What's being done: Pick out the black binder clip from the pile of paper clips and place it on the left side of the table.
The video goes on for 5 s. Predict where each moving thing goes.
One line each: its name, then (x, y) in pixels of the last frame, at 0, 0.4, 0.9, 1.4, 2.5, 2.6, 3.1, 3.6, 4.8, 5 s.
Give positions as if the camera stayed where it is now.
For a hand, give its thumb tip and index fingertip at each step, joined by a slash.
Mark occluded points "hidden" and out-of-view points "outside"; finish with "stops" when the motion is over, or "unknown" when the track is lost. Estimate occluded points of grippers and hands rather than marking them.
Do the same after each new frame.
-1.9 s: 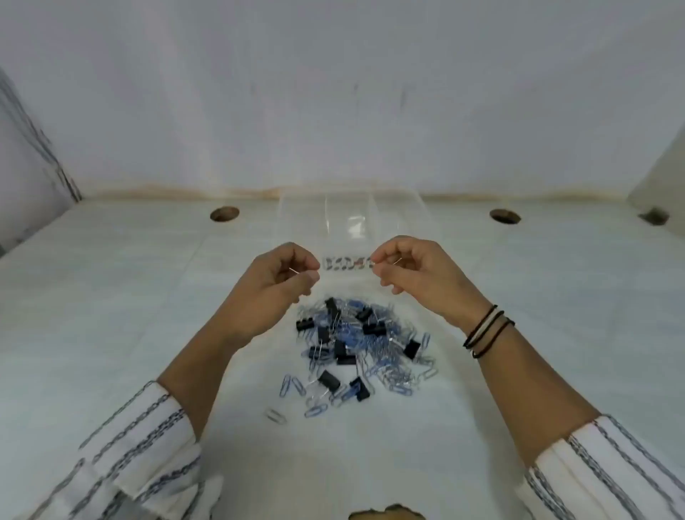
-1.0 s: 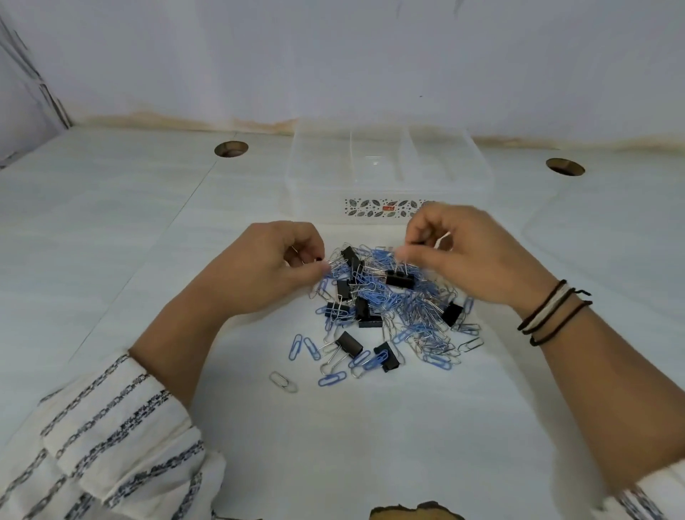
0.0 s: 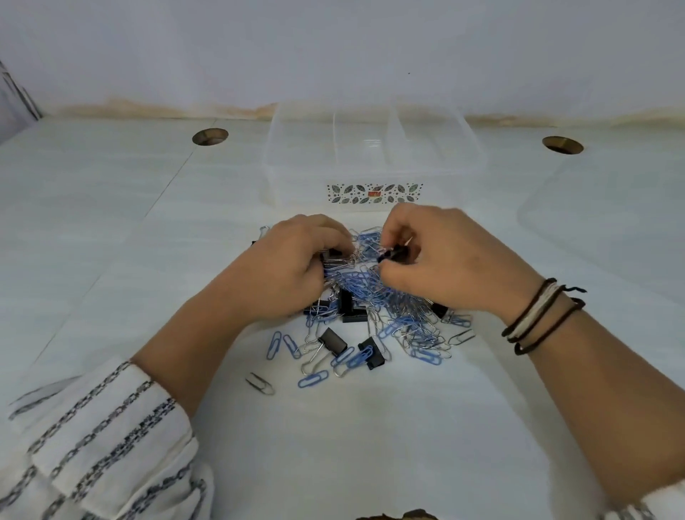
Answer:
black binder clip: (396, 254) (456, 226) (441, 234) stops
black binder clip: (333, 254) (318, 245) (298, 249) (267, 207) hidden hidden hidden (240, 232) stops
black binder clip: (439, 310) (439, 310) (434, 296) hidden hidden (458, 256) stops
black binder clip: (345, 301) (345, 301) (345, 301) (345, 301) (377, 231) (419, 195) (437, 210) (455, 226) stops
black binder clip: (327, 282) (327, 282) (327, 282) (327, 282) (300, 291) (301, 283) (251, 233) hidden hidden hidden
black binder clip: (323, 275) (323, 275) (323, 275) (323, 275) (323, 275) (323, 275) (323, 275) (318, 266) (258, 224) (258, 224)
black binder clip: (354, 316) (354, 316) (354, 316) (354, 316) (354, 316) (354, 316) (354, 316) (374, 306) (390, 253) (375, 252)
left hand: (306, 261)/(350, 252) (316, 250)/(334, 244) (309, 252)/(316, 241) (259, 197)/(258, 187) (313, 312)/(314, 285) (312, 304)/(314, 278) (279, 242)/(276, 216) (334, 276)/(334, 251) (373, 274)/(364, 236) (362, 251)/(362, 240)
right hand: (382, 268)/(383, 248) (440, 238)/(437, 215) (413, 322)/(416, 286) (433, 267)/(433, 261) (370, 252)/(367, 228) (405, 211)/(411, 197) (356, 283)/(388, 268) (350, 310)/(370, 295) (395, 243)/(374, 234) (379, 251)/(372, 236)

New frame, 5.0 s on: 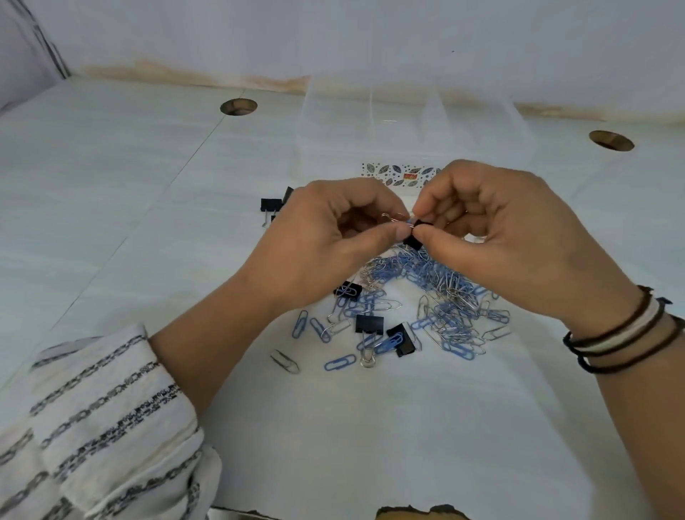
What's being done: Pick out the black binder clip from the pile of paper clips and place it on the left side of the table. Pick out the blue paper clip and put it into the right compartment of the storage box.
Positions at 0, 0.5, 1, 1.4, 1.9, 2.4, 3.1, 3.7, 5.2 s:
black binder clip: (416, 235) (493, 210) hidden hidden hidden hidden hidden hidden hidden
black binder clip: (401, 340) (401, 340) (398, 338) (429, 268) (485, 247) stops
black binder clip: (369, 324) (369, 324) (369, 324) (369, 324) (369, 324) (380, 317) (470, 202) hidden hidden
black binder clip: (348, 289) (348, 289) (352, 286) (362, 282) (361, 267) (371, 235) (340, 189) hidden hidden
bunch of blue and silver paper clips: hidden hidden hidden hidden hidden hidden hidden (413, 255) (494, 130)
left hand: (401, 233)/(401, 221) (389, 248)/(396, 216) (372, 301)/(355, 283) (361, 267)/(367, 241) (370, 279)/(373, 257) (366, 243)/(375, 223) (323, 176)/(340, 192) (402, 257)/(399, 219) (518, 70)/(507, 40)
right hand: (420, 234)/(414, 217) (500, 201)/(499, 187) (392, 361)/(388, 322) (420, 288)/(429, 262) (488, 239)/(495, 218) (374, 297)/(377, 296) (487, 183)/(486, 192) (422, 258)/(422, 227) (521, 92)/(506, 82)

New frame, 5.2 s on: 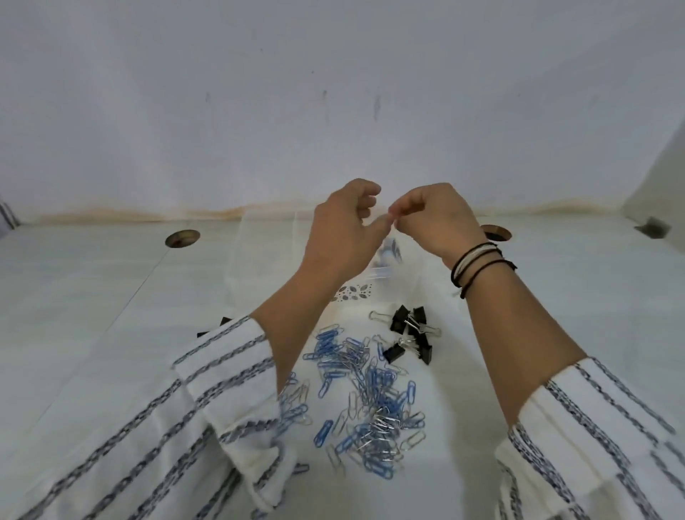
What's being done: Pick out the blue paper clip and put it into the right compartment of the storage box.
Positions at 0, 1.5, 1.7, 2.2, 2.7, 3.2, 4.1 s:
bunch of blue and silver paper clips: hidden (320, 323) (343, 263) hidden hidden hidden hidden
bunch of blue and silver paper clips: hidden (357, 309) (381, 243) hidden hidden hidden hidden
bunch of blue and silver paper clips: hidden hidden hidden hidden hidden (318, 361) (363, 236)
left hand: (389, 216)/(379, 194) (319, 329)/(321, 320) (340, 271)/(340, 264) (361, 240)/(365, 235) (343, 378)/(328, 337) (319, 354)/(320, 356) (360, 244)/(357, 246)
right hand: (401, 224)/(389, 217) (362, 319)/(361, 314) (387, 255)/(388, 252) (406, 226)/(385, 224) (357, 392)/(363, 348) (351, 399)/(355, 366) (383, 233)/(388, 232)

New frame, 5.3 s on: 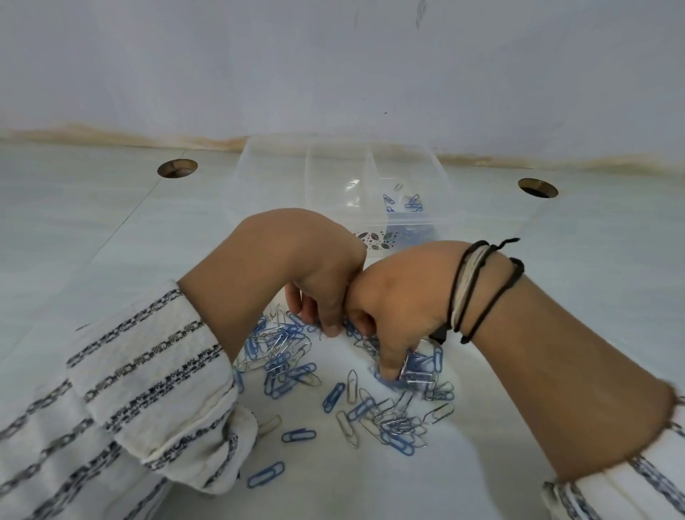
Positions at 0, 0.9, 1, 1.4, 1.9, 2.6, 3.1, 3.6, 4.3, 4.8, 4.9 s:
bunch of blue and silver paper clips: (385, 359) (426, 167) (421, 196) hidden hidden hidden hidden hidden hidden hidden hidden
small bunch of paper clips: (326, 328) (398, 176) hidden hidden hidden hidden hidden hidden hidden hidden hidden
small bunch of paper clips: hidden hidden hidden hidden (352, 320) (324, 315) (405, 178) hidden hidden hidden hidden
small bunch of paper clips: hidden hidden hidden (375, 337) (372, 339) (383, 320) (422, 183) hidden hidden hidden hidden
bunch of blue and silver paper clips: hidden hidden hidden hidden hidden hidden hidden (289, 342) (290, 321) (392, 189) (423, 157)
small bunch of paper clips: hidden hidden hidden hidden hidden hidden hidden hidden (271, 329) (327, 191) (365, 158)
left hand: (332, 330)/(334, 319) (389, 171)/(384, 171) (395, 181)/(393, 167) (350, 336)/(341, 292) (361, 322)/(356, 301) (326, 316)/(328, 309) (400, 171)/(399, 162) (329, 285)/(319, 256) (274, 329)/(273, 323) (328, 201)/(324, 195) (365, 163)/(359, 161)
right hand: (376, 370)/(374, 338) (426, 156)/(430, 151) (418, 168)/(421, 164) (397, 287)/(388, 276) (356, 353)/(367, 322) (384, 319)/(382, 314) (425, 189)/(428, 184) (368, 330)/(353, 286) (294, 321)/(295, 310) (397, 191)/(399, 191) (427, 162)/(430, 165)

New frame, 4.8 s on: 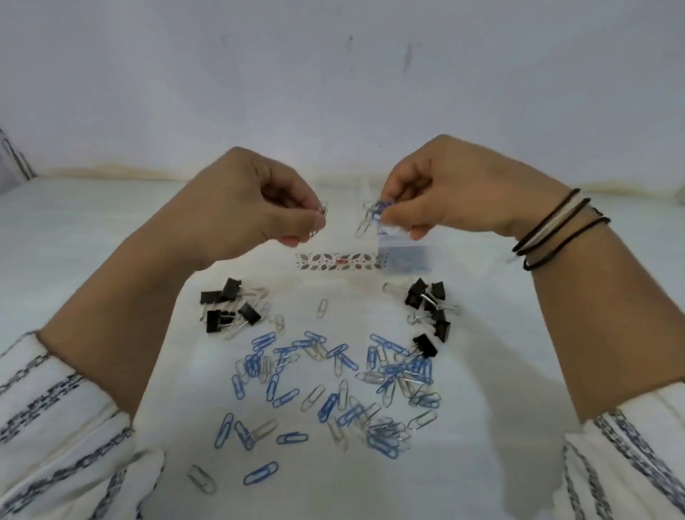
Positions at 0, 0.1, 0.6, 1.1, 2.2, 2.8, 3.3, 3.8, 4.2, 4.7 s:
bunch of blue and silver paper clips: (375, 214) (402, 187) hidden hidden hidden hidden hidden hidden hidden hidden
small bunch of paper clips: (320, 217) (353, 188) hidden hidden hidden hidden hidden hidden hidden hidden
small bunch of paper clips: hidden hidden hidden hidden (339, 350) (386, 204) hidden hidden hidden hidden
small bunch of paper clips: hidden hidden hidden hidden (355, 353) (423, 208) hidden hidden hidden hidden
left hand: (321, 225)/(318, 221) (353, 193)/(348, 191) (376, 249)/(369, 239) (322, 405)/(344, 310) (333, 350)/(349, 344) (375, 205)/(379, 199) (331, 290)/(335, 277) (283, 328)/(284, 309) (295, 365)/(303, 329) (282, 354)/(290, 354)
right hand: (382, 216)/(384, 216) (409, 191)/(412, 193) (428, 185)/(415, 174) (366, 357)/(350, 325) (363, 345)/(346, 349) (430, 208)/(428, 198) (410, 251)/(383, 247) (352, 329)/(310, 315) (299, 393)/(305, 321) (304, 359)/(300, 348)

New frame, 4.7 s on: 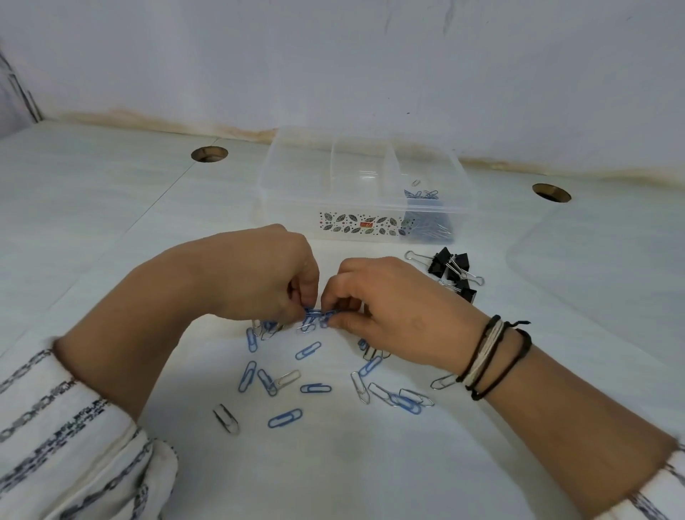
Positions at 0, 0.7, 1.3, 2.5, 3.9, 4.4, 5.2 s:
small bunch of paper clips: (309, 316) (430, 151) hidden hidden hidden hidden hidden
small bunch of paper clips: (326, 317) (455, 149) hidden hidden hidden hidden hidden
small bunch of paper clips: hidden hidden hidden hidden (272, 322) (308, 324) (334, 291)
small bunch of paper clips: hidden hidden hidden hidden (427, 349) (373, 339) (360, 316)
left hand: (303, 310)/(312, 311) (413, 162)/(413, 161) (357, 361)/(378, 275) (328, 313)/(348, 311) (302, 290)/(279, 283) (318, 311)/(314, 291) (327, 296)/(339, 290)
right hand: (327, 316)/(321, 307) (457, 158)/(453, 154) (384, 309)/(373, 283) (357, 331)/(342, 326) (431, 335)/(456, 340) (373, 344)/(374, 323) (364, 323)/(358, 321)

